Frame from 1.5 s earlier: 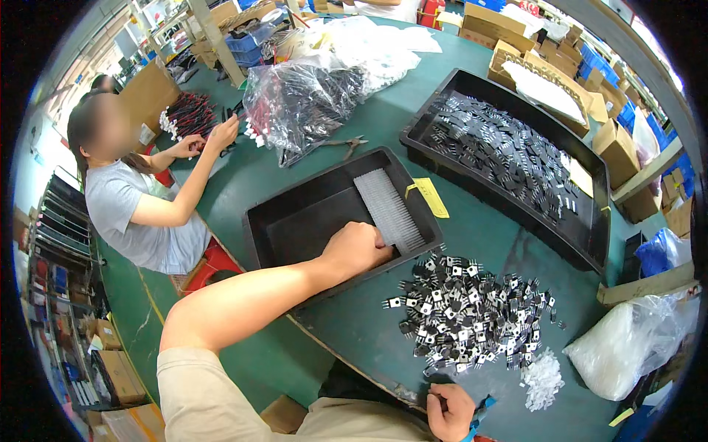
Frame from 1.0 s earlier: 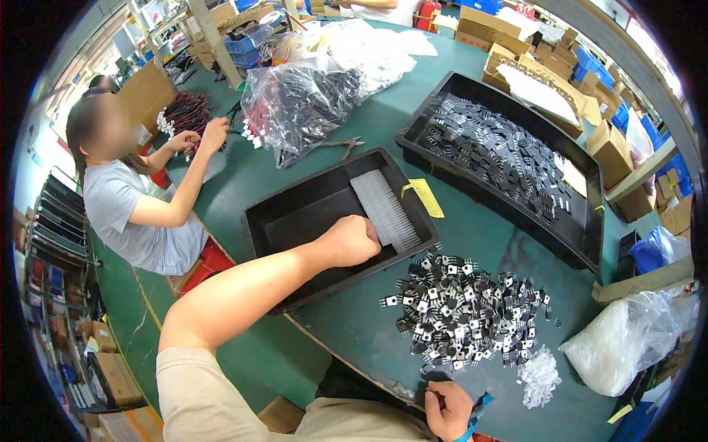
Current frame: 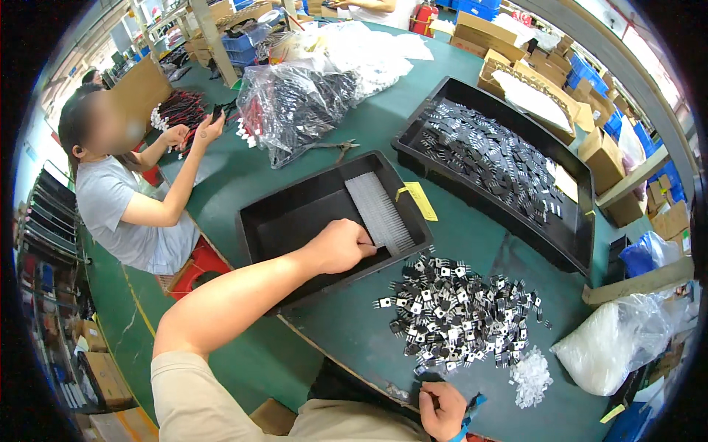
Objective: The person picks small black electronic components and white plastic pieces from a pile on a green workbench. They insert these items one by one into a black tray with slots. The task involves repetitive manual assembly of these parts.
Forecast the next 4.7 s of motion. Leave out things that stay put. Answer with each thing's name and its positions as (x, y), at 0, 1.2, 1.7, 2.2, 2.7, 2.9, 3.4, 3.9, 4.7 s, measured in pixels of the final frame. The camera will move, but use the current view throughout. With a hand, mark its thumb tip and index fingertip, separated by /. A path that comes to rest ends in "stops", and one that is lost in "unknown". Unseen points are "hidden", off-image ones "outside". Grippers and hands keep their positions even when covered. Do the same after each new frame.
stack of black electronic components: hidden (439, 371) hidden hidden hidden (447, 366) (452, 384) (438, 371) (446, 375)
left hand: (373, 252)/(369, 249) (435, 381)/(443, 366) (442, 364)/(446, 364) (448, 378)/(453, 371) (441, 368)/(448, 365) (434, 363)/(440, 362) (445, 388)/(454, 380) (432, 379)/(441, 373) (437, 382)/(444, 376)
right hand: (424, 395)/(427, 388) (448, 378)/(448, 371) (457, 369)/(467, 354) (480, 387)/(484, 376) (469, 383)/(473, 379) (457, 377)/(460, 372) (447, 392)/(455, 390) (452, 381)/(460, 374) (456, 380)/(460, 375)

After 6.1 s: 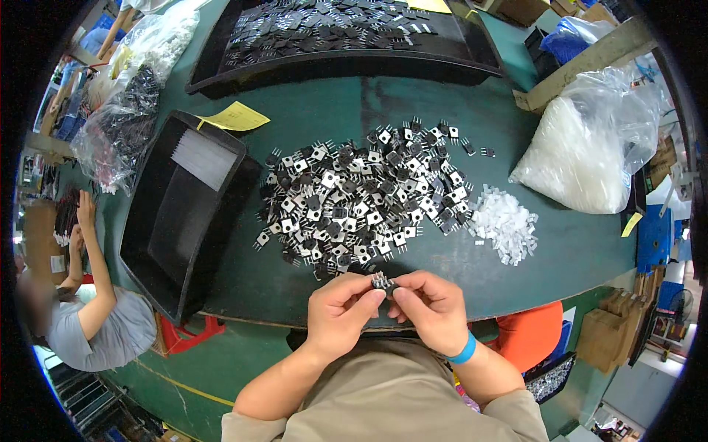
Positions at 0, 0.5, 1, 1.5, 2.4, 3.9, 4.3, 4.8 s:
stack of black electronic components: (383, 284) (382, 288) (371, 277) (373, 274) (391, 288) (410, 274) (424, 276) (438, 271)
left hand: (377, 293)/(382, 284) (381, 299)/(381, 280) (372, 293)/(372, 277) (374, 287)/(375, 277) (386, 300)/(385, 277) (405, 285)/(405, 268) (421, 287)/(420, 263) (430, 285)/(425, 267)
right hand: (400, 291)/(392, 285) (392, 297)/(387, 286) (406, 256)/(405, 239) (406, 258)/(410, 247) (402, 297)/(402, 292) (422, 288)/(429, 268) (433, 288)/(438, 274) (445, 277)/(445, 271)

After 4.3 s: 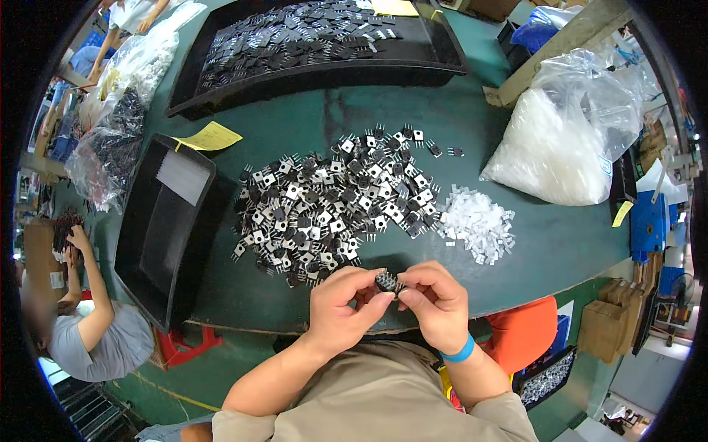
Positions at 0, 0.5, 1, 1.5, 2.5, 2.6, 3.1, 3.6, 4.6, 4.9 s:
stack of black electronic components: (388, 283) (406, 278) (394, 283) (407, 277) (415, 298) (415, 299) (414, 298) (415, 302) (409, 310) (407, 303)
left hand: (387, 294)/(383, 271) (397, 292)/(392, 274) (395, 295)/(391, 274) (404, 289)/(406, 272) (409, 313)/(413, 287) (409, 313)/(413, 287) (409, 311)/(412, 284) (408, 315)/(412, 292) (399, 324)/(413, 302) (400, 315)/(408, 294)
right hand: (398, 294)/(402, 280) (415, 283)/(415, 277) (407, 289)/(405, 287) (448, 251)/(452, 248) (426, 290)/(427, 286) (426, 290)/(427, 285) (430, 288)/(423, 280) (433, 296)/(418, 283) (480, 250)/(483, 245) (481, 253)/(484, 247)

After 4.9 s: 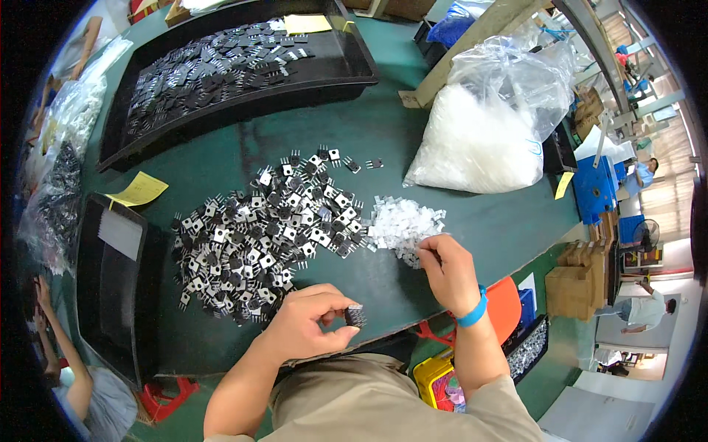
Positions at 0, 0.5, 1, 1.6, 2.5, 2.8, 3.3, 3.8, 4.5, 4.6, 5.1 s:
left hand: (351, 330)/(354, 309) (361, 324)/(361, 301) (364, 325)/(362, 303) (359, 325)/(361, 301) (342, 319)/(343, 300) (342, 319)/(346, 301) (351, 321)/(355, 300) (361, 323)/(363, 298) stops
right hand: (420, 255)/(422, 248) (382, 306)/(384, 299) (393, 308)/(379, 300) (430, 246)/(434, 234) (458, 250)/(460, 245) (450, 231)/(449, 225) (433, 264)/(432, 259) (382, 311)/(380, 303) (393, 317)/(372, 311) (409, 301)/(392, 291) (411, 255)/(414, 243)

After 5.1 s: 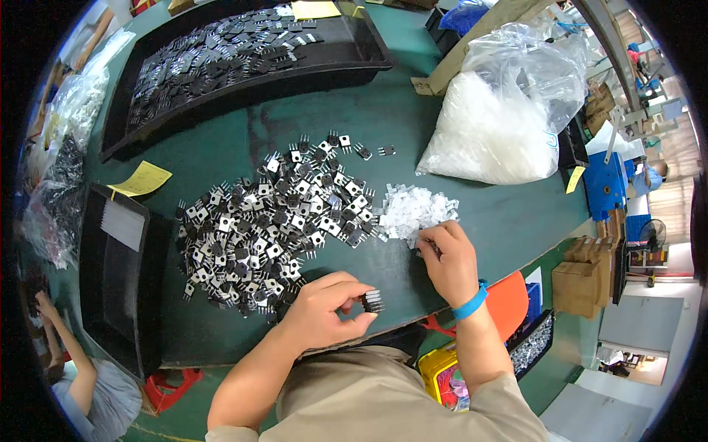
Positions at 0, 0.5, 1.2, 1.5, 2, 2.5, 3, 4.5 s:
right hand: (422, 245)/(426, 233) (409, 274)/(413, 268) (393, 299)/(394, 293) (395, 304)/(389, 296) (425, 254)/(426, 244) (413, 245)/(419, 239) (395, 300)/(401, 290) (404, 308)/(393, 297)

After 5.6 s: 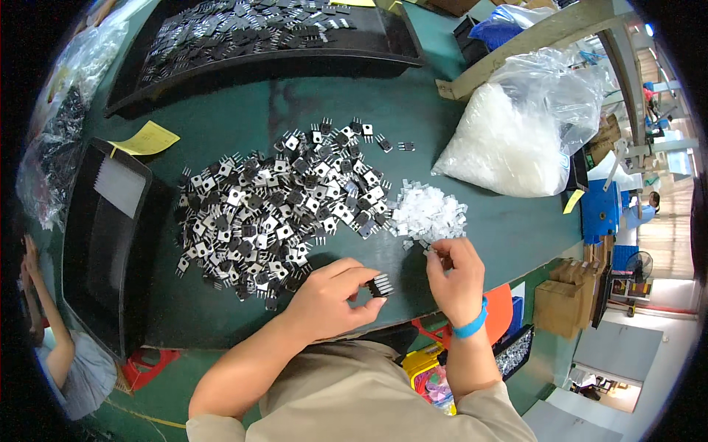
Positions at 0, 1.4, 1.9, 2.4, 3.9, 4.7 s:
stack of black electronic components: (379, 286) (377, 285) (377, 282) (377, 279) (262, 349) (124, 240)
left hand: (376, 300)/(378, 274) (374, 300)/(375, 275) (371, 299)/(373, 272) (377, 296)/(373, 270) (260, 368)/(246, 339) (129, 253)/(121, 242)
right hand: (434, 254)/(438, 248) (399, 293)/(397, 285) (403, 297)/(401, 285) (404, 302)/(396, 293) (289, 356)/(258, 325) (283, 346)/(270, 332)

